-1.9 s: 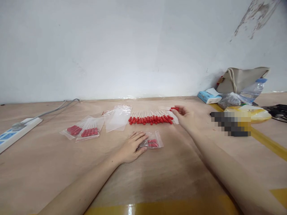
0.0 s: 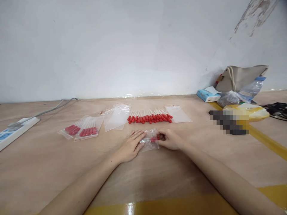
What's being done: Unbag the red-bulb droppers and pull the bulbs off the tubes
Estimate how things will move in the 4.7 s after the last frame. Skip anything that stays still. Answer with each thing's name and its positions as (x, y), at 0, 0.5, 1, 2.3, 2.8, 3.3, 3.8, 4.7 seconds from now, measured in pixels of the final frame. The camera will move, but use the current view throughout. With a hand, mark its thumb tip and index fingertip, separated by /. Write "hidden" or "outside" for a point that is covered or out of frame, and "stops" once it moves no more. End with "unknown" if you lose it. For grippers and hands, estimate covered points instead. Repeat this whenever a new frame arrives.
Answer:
clear zip bag: (149, 140) (150, 141) (150, 141) (149, 136) (144, 144) (147, 147) (177, 114) (176, 112)
pair of red-bulb droppers: (155, 139) (162, 140) (171, 139) (142, 149) (128, 115) (126, 118) (125, 120) (125, 120)
left hand: (144, 144)/(147, 134) (144, 145)/(147, 132) (144, 145)/(147, 132) (143, 137)/(142, 134) (133, 112)/(130, 110) (131, 114)/(128, 114) (115, 119)/(114, 117) (89, 130)/(86, 132)
right hand: (156, 141)/(156, 141) (161, 144)/(160, 140) (172, 142)/(167, 139) (149, 153)/(142, 151) (155, 137)/(159, 137) (157, 135)/(160, 137) (190, 112)/(193, 112) (181, 119)/(182, 120)

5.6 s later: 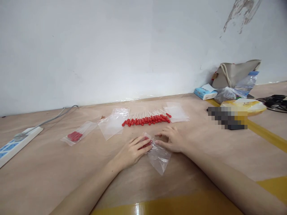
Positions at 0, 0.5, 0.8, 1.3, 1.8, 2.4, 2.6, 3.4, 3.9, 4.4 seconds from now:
clear zip bag: (156, 154) (154, 153) (158, 146) (156, 146) (160, 147) (159, 147) (159, 148) (150, 140) stops
left hand: (145, 154)/(154, 147) (146, 144)/(143, 138) (148, 145)/(144, 142) (149, 143)/(144, 140) (149, 148)/(145, 138) (149, 144)/(142, 142) (147, 144)/(143, 145) (141, 146)/(143, 142) (143, 148)/(147, 145) (142, 148)/(143, 149)
right hand: (156, 142)/(155, 137) (156, 143)/(157, 144) (158, 136)/(159, 137) (153, 143)/(150, 138) (148, 149)/(139, 144) (149, 146)/(147, 147) (150, 148)/(148, 150) (158, 140)/(160, 137) stops

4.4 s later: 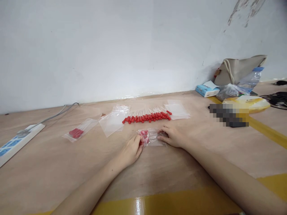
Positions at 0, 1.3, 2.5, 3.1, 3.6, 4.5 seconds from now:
pair of red-bulb droppers: (143, 139) (133, 133) (125, 120) (124, 121) (124, 121) hidden
pair of red-bulb droppers: hidden (143, 135) (143, 135) (143, 135) (143, 136) (106, 118)
left hand: (142, 145)/(143, 145) (133, 134)/(133, 132) (128, 120)/(128, 116) (143, 140)/(143, 134) (143, 139)/(143, 136) (107, 118)/(105, 115)
right hand: (158, 138)/(159, 134) (157, 141)/(154, 130) (158, 141)/(155, 130) (158, 141)/(155, 130) stops

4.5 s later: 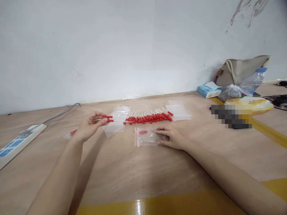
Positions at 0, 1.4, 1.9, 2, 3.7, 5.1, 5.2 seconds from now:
clear zip bag: (150, 137) (150, 138) (155, 136) (156, 137) (178, 110) stops
clear zip bag: (72, 134) (72, 134) (72, 134) (72, 134) hidden (154, 143) (154, 145)
pair of red-bulb droppers: (108, 119) (126, 122) hidden hidden hidden hidden hidden
red-bulb glass dropper: (143, 132) (142, 132) (121, 123) (117, 120) (125, 122) stops
left hand: (109, 119)/(106, 116) (142, 136)/(140, 133) (122, 124)/(118, 125) (117, 120)/(113, 117) unknown
right hand: (159, 144)/(155, 132) (159, 145)/(155, 134) (164, 144)/(159, 130) (166, 144)/(160, 131) (182, 118)/(186, 112) (151, 140)/(142, 137) (151, 141)/(141, 141)

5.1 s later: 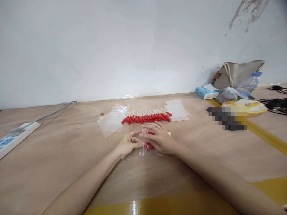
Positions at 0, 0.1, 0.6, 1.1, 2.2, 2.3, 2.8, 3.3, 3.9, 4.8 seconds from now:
clear zip bag: (153, 143) (154, 145) (156, 155) (149, 140) stops
empty clear zip bag: (110, 124) (110, 124) (110, 124) (110, 124) (110, 124) (110, 124) (110, 124) (103, 127) (104, 125) (111, 126)
pair of red-bulb droppers: hidden hidden hidden (143, 144) (119, 134) (106, 127) (120, 117) (121, 121) (123, 122) (123, 122)
left hand: (146, 143)/(142, 132) (147, 147)/(145, 135) (144, 144)/(144, 140) (137, 139)/(141, 139) (119, 136)/(118, 131) (107, 128)/(106, 125) (124, 118)/(120, 116) (125, 122)/(123, 121) (118, 128)/(112, 122) (143, 141)/(142, 137)
right hand: (149, 140)/(141, 137) (149, 141)/(139, 141) (149, 142)/(146, 145) (153, 148)/(150, 138) (155, 141)/(155, 137) stops

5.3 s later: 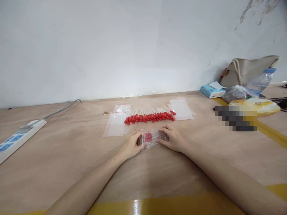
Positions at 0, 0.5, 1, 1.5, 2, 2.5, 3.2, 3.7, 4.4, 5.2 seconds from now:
clear zip bag: (152, 139) (152, 139) (151, 140) (151, 140) (150, 140) (151, 140) (151, 138) (152, 138) (159, 140) (181, 109)
pair of red-bulb droppers: (147, 138) (139, 137) (130, 130) (115, 114) (124, 118) (128, 119) hidden hidden hidden hidden
red-bulb glass dropper: (148, 134) (148, 134) (148, 134) (148, 134) (148, 134) (148, 134) (130, 127) (139, 114) (136, 117) hidden
left hand: (146, 142)/(146, 140) (140, 140)/(142, 138) (131, 133)/(130, 130) (117, 115)/(116, 113) (127, 121)/(126, 112) (129, 125)/(130, 124) (130, 126)/(128, 127) (138, 116)/(137, 114) (137, 141)/(140, 131) (138, 144)/(141, 134)
right hand: (158, 141)/(158, 132) (158, 142)/(157, 132) (158, 142)/(157, 133) (158, 142)/(157, 132) (158, 142)/(156, 132) (158, 142)/(156, 132) (158, 142)/(156, 133) (160, 137)/(159, 134) (165, 133)/(170, 133) (186, 116)/(188, 114)

